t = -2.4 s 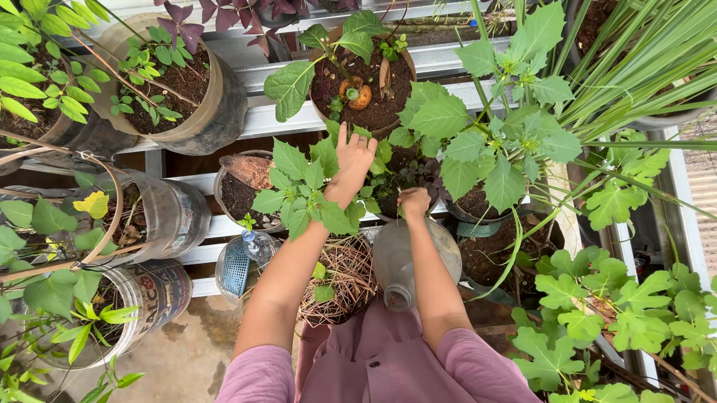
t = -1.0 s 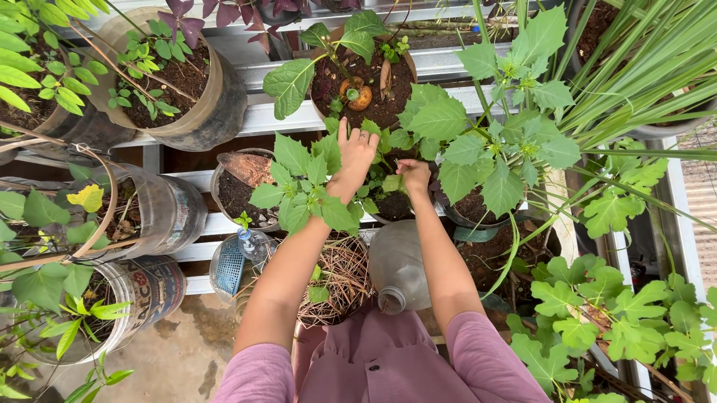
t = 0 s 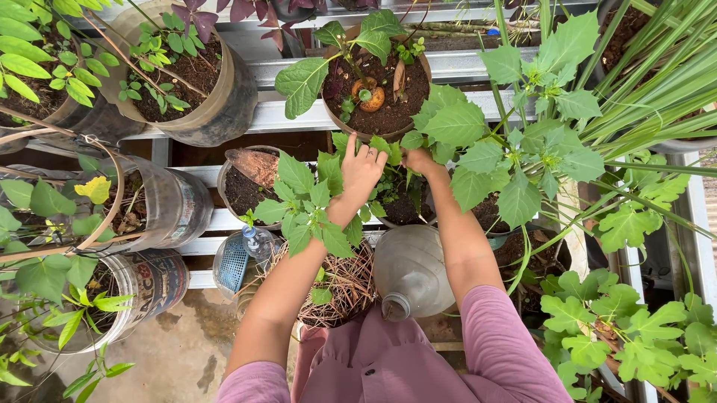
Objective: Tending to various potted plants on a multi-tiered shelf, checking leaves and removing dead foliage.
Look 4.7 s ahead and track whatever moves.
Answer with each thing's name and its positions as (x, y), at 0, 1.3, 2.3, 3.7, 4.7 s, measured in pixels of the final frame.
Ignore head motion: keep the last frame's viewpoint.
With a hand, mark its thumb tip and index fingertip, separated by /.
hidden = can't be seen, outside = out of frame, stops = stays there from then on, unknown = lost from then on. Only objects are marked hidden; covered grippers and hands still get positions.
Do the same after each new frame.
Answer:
light green leaf sprig: hidden (423, 227) (360, 351) (313, 300) hidden
left hand: (376, 158)/(377, 157) (391, 193)/(396, 177) (233, 334)/(237, 311) (168, 358)/(168, 336) (334, 348)/(341, 343)
right hand: (399, 164)/(399, 157) (422, 224)/(421, 224) (356, 349)/(357, 346) (317, 292)/(319, 285) (449, 294)/(449, 294)

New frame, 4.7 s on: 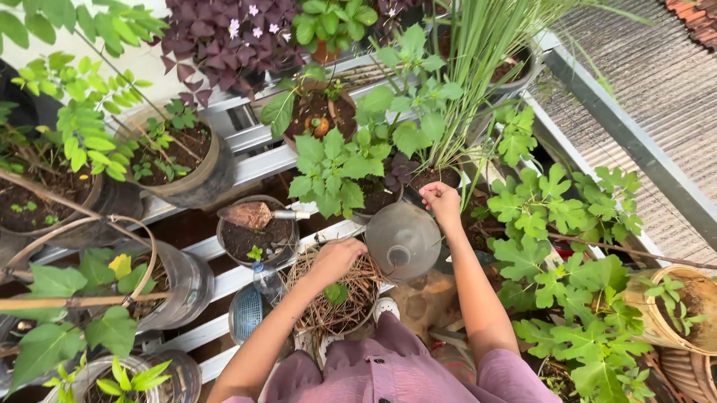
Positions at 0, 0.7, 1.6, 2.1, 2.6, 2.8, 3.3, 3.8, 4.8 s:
left hand: (359, 251)/(363, 249) (426, 132)/(432, 119) (378, 95)/(381, 86) (377, 94)/(374, 90) (371, 97)/(372, 90) (373, 100)/(373, 91) (377, 101)/(375, 94) (376, 105)/(374, 95) (364, 113)/(366, 105)
right hand: (421, 191)/(421, 192) (440, 154)/(437, 156) (390, 121)/(389, 120) (394, 131)/(391, 133) (414, 135)/(410, 135) (420, 122)/(417, 122) (392, 125)/(388, 120) (399, 137)/(396, 136) (437, 129)/(436, 133)

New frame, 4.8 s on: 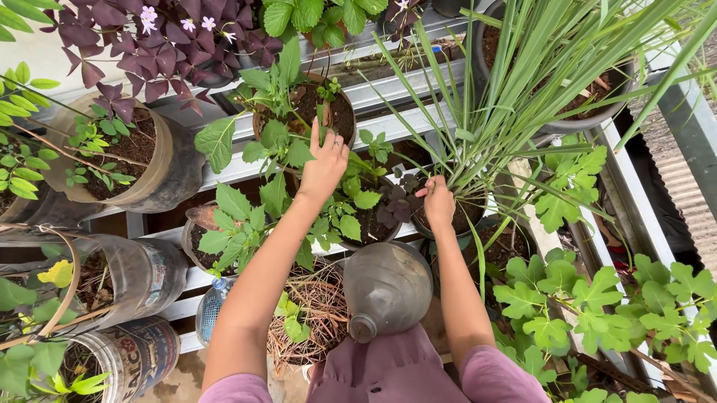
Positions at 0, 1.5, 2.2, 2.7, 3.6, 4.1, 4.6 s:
green leaf sprig with thin stem: hidden hidden (392, 242) (409, 282) (298, 345) (303, 344) (318, 347)
left hand: (331, 158)/(335, 146) (323, 223)/(323, 220) (334, 226)/(338, 217) (319, 300)/(330, 283) (203, 372)/(210, 359) (196, 383)/(203, 373) (168, 397)/(175, 387)
right hand: (430, 179)/(429, 182) (358, 190)/(370, 179) (400, 204)/(399, 201) (412, 260)/(409, 259) (291, 329)/(292, 330) (293, 327)/(297, 325) (310, 314)/(311, 314)

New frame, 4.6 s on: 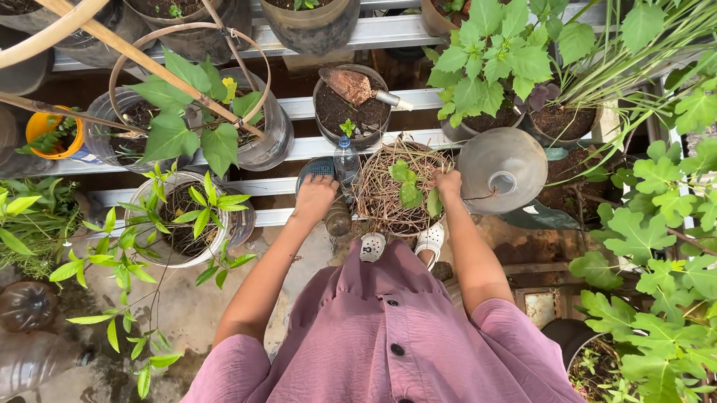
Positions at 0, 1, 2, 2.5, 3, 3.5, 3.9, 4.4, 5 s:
left hand: (327, 192)/(333, 186) (321, 207)/(327, 200) (326, 228)/(320, 224) (329, 248)/(322, 248) (295, 296)/(291, 296) (281, 296)/(282, 295) (231, 250)/(230, 250) (176, 190)/(173, 181) (195, 49)/(182, 3)
right hand: (434, 170)/(434, 171) (441, 166)/(447, 155) (450, 184)/(442, 173) (490, 192)/(479, 182) (466, 209)/(456, 200) (419, 196)/(410, 188) (347, 168)/(341, 161) (257, 140)/(253, 135) (272, 104)/(269, 102)

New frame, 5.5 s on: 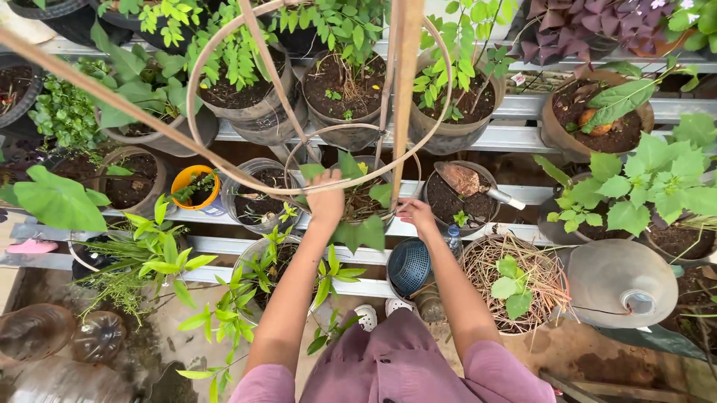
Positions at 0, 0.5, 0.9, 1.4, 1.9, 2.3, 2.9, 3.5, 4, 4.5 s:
yellow leaf: (362, 168) (362, 168) (362, 168) (361, 172) (363, 171) (365, 183) (371, 196) (414, 211) (451, 218) (450, 262)
left hand: (336, 180)/(336, 177) (320, 193)/(314, 176) (329, 201)/(326, 189) (319, 230)/(318, 207) (319, 242)/(321, 220) (321, 249)/(320, 225) (324, 249)/(316, 222) (327, 264)/(319, 237) (330, 295)/(327, 284) (316, 355)/(315, 345)
right hand: (404, 202)/(398, 200) (360, 188)/(354, 187) (342, 193)/(338, 188) (360, 177)/(359, 180) (364, 178)/(362, 179) (367, 188)/(366, 189) (377, 202)/(377, 204) (418, 220)/(417, 220) (455, 229)/(454, 229) (453, 276)/(451, 274)

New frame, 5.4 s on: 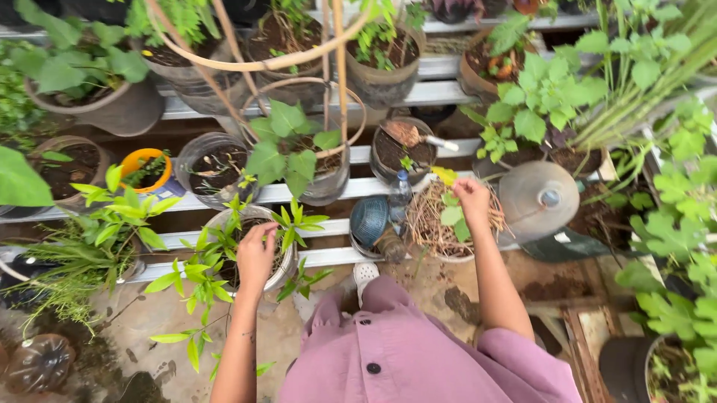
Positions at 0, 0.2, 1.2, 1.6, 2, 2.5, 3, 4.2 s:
yellow leaf: (445, 176) (465, 187) (457, 210) hidden hidden hidden (460, 204) (460, 204)
left hand: (273, 231)/(275, 224) (277, 231)/(279, 224) (281, 240)/(280, 237) (276, 245)/(275, 246) (270, 261)/(270, 257) (276, 268)/(276, 264) (301, 245)/(300, 241) (327, 212)/(326, 211)
right hand: (452, 185)/(451, 183) (468, 194)/(468, 193) (461, 205)/(458, 204) (450, 184)/(446, 178) (450, 181)/(445, 175) (454, 202)/(450, 196) (438, 203)/(436, 202) (409, 184)/(409, 186)

